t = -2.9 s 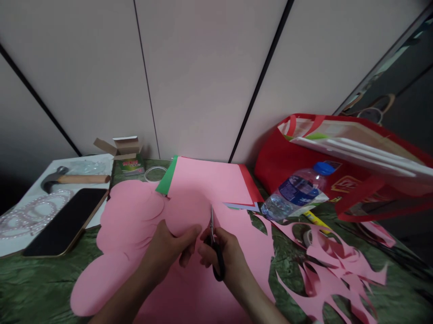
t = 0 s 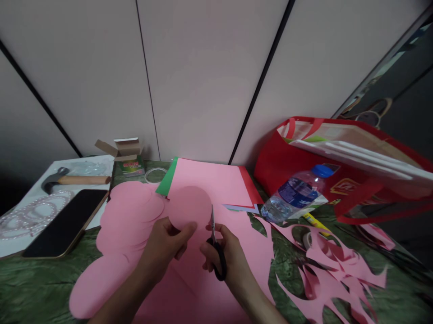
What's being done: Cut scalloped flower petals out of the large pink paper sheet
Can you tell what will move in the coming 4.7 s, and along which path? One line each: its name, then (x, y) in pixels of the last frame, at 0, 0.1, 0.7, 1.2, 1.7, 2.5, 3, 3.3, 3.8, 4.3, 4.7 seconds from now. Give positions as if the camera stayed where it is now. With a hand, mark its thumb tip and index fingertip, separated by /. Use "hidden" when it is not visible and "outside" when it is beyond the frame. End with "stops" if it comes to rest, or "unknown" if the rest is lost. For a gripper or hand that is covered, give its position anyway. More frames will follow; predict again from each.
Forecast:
black-handled scissors: (216, 243) (216, 243) (219, 238) (229, 232) (224, 237) (226, 234) (219, 237) (220, 236) (220, 237) (220, 237) (236, 227)
pink paper circle: (189, 211) (189, 211) (186, 207) (198, 216) (202, 216) (196, 215) (194, 215) (195, 217) (195, 217) (195, 217) (200, 224)
left hand: (197, 224)/(182, 246) (197, 224)/(183, 246) (193, 220)/(183, 244) (198, 233)/(185, 245) (190, 217)/(185, 228) (200, 219)/(204, 238) (196, 219)/(194, 243) (196, 219)/(192, 247) (196, 219)/(192, 248) (197, 220)/(191, 250) (200, 225)/(192, 253)
right hand: (198, 242)/(207, 230) (198, 242)/(207, 229) (204, 232)/(209, 225) (214, 223)/(218, 222) (208, 230)/(213, 226) (208, 231)/(212, 232) (202, 243)/(210, 242) (202, 240)/(211, 242) (202, 241)/(211, 243) (202, 243)/(210, 243) (219, 222)/(222, 220)

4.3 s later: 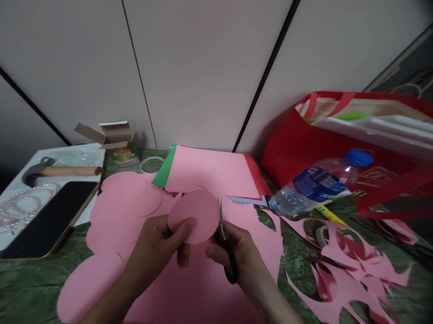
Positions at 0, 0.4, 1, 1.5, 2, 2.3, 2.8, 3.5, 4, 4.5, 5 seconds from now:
black-handled scissors: (224, 239) (244, 227) (238, 235) (219, 248) (220, 248) (220, 248) (221, 248) (233, 238) (221, 244) stops
pink paper circle: (194, 217) (200, 224) (196, 221) (186, 212) (189, 217) (189, 216) (189, 217) (197, 223) (188, 214) stops
left hand: (196, 220)/(189, 258) (201, 225)/(191, 260) (200, 221)/(194, 250) (193, 215)/(193, 249) (197, 220)/(198, 253) (197, 221)/(198, 253) (198, 220)/(201, 257) (202, 227)/(199, 257) (192, 215)/(192, 252) (194, 217)/(194, 252) (196, 218)/(196, 252)
right hand: (203, 246)/(212, 246) (223, 221)/(226, 218) (214, 230)/(219, 227) (196, 255)/(202, 244) (198, 254)/(206, 249) (198, 256)/(207, 252) (198, 250)/(205, 252) (212, 231)/(216, 240) (198, 252)/(205, 244) (198, 253)/(209, 248) (198, 251)/(207, 250)

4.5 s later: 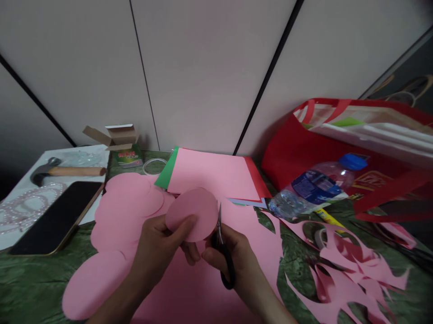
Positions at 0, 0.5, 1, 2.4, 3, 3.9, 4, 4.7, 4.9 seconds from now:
black-handled scissors: (221, 244) (221, 244) (221, 245) (221, 245) (239, 235) (220, 246) (220, 246) (242, 234) (238, 236)
pink paper circle: (191, 215) (192, 215) (191, 215) (191, 216) (196, 219) (191, 216) (191, 216) (197, 222) (196, 220)
right hand: (201, 250)/(210, 247) (201, 248)/(209, 248) (201, 250)/(210, 250) (200, 251)/(210, 250) (217, 228)/(223, 227) (199, 252)/(209, 251) (199, 253)/(210, 251) (220, 227)/(224, 224) (213, 232)/(219, 231)

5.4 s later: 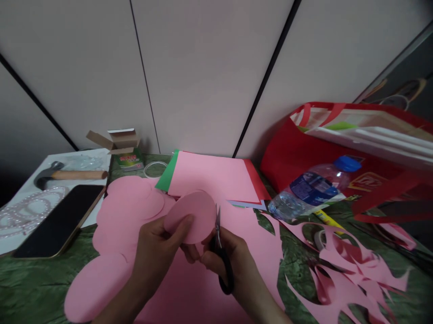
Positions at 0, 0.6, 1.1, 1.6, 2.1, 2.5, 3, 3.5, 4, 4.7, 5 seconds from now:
black-handled scissors: (220, 248) (220, 248) (220, 248) (221, 247) (220, 248) (220, 249) (222, 246) (238, 238) (219, 250) stops
right hand: (199, 255)/(208, 251) (199, 254)/(208, 251) (197, 257)/(209, 255) (199, 253)/(209, 254) (198, 256)/(211, 253) (197, 256)/(211, 254) (200, 249)/(209, 250) (215, 233)/(222, 231) (197, 256)/(208, 252) stops

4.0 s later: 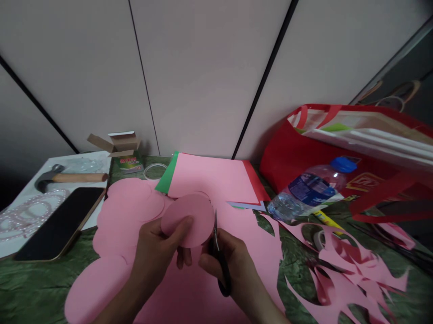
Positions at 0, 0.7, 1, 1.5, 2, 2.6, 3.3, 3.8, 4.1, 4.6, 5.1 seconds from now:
black-handled scissors: (219, 250) (219, 251) (219, 250) (224, 246) (229, 243) (219, 251) (220, 249) (219, 248) (219, 248) (229, 238) (223, 244)
left hand: (191, 218)/(189, 254) (193, 220)/(190, 254) (193, 220)/(191, 254) (192, 218)/(188, 253) (198, 222)/(195, 248) (192, 219)/(187, 253) (194, 223)/(182, 252) (192, 225)/(176, 250) (192, 224)/(178, 250) (194, 225)/(180, 243) (196, 222)/(190, 245)
right hand: (197, 257)/(208, 253) (198, 257)/(208, 254) (198, 257)/(208, 256) (203, 249)/(210, 248) (207, 238)/(215, 244) (198, 257)/(206, 254) (199, 258)/(209, 253) (197, 261)/(208, 256) (198, 259)/(208, 257) (209, 235)/(214, 233) (201, 245)/(209, 244)

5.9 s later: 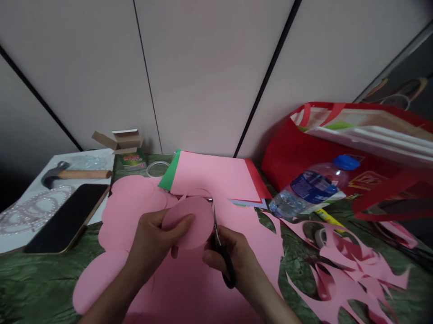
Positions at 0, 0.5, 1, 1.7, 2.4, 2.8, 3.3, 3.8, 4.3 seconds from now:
black-handled scissors: (219, 245) (219, 246) (219, 245) (219, 246) (234, 229) (248, 223) (245, 215) (244, 212) (247, 211)
pink paper circle: (188, 222) (188, 224) (187, 224) (187, 225) (161, 206) (127, 194) (124, 200) stops
left hand: (192, 217)/(178, 242) (191, 219)/(180, 241) (190, 219)/(175, 243) (190, 220)/(177, 240) (164, 201)/(152, 216) (144, 205)/(136, 184) (161, 209)/(161, 194) (191, 245)/(187, 241) (197, 246)/(189, 243)
right hand: (199, 257)/(207, 251) (199, 256)/(205, 252) (199, 255)/(204, 254) (199, 259)/(204, 251) (218, 225)/(221, 228) (235, 213)/(237, 210) (251, 225)/(244, 212) (249, 221)/(246, 210) (252, 215)/(246, 210)

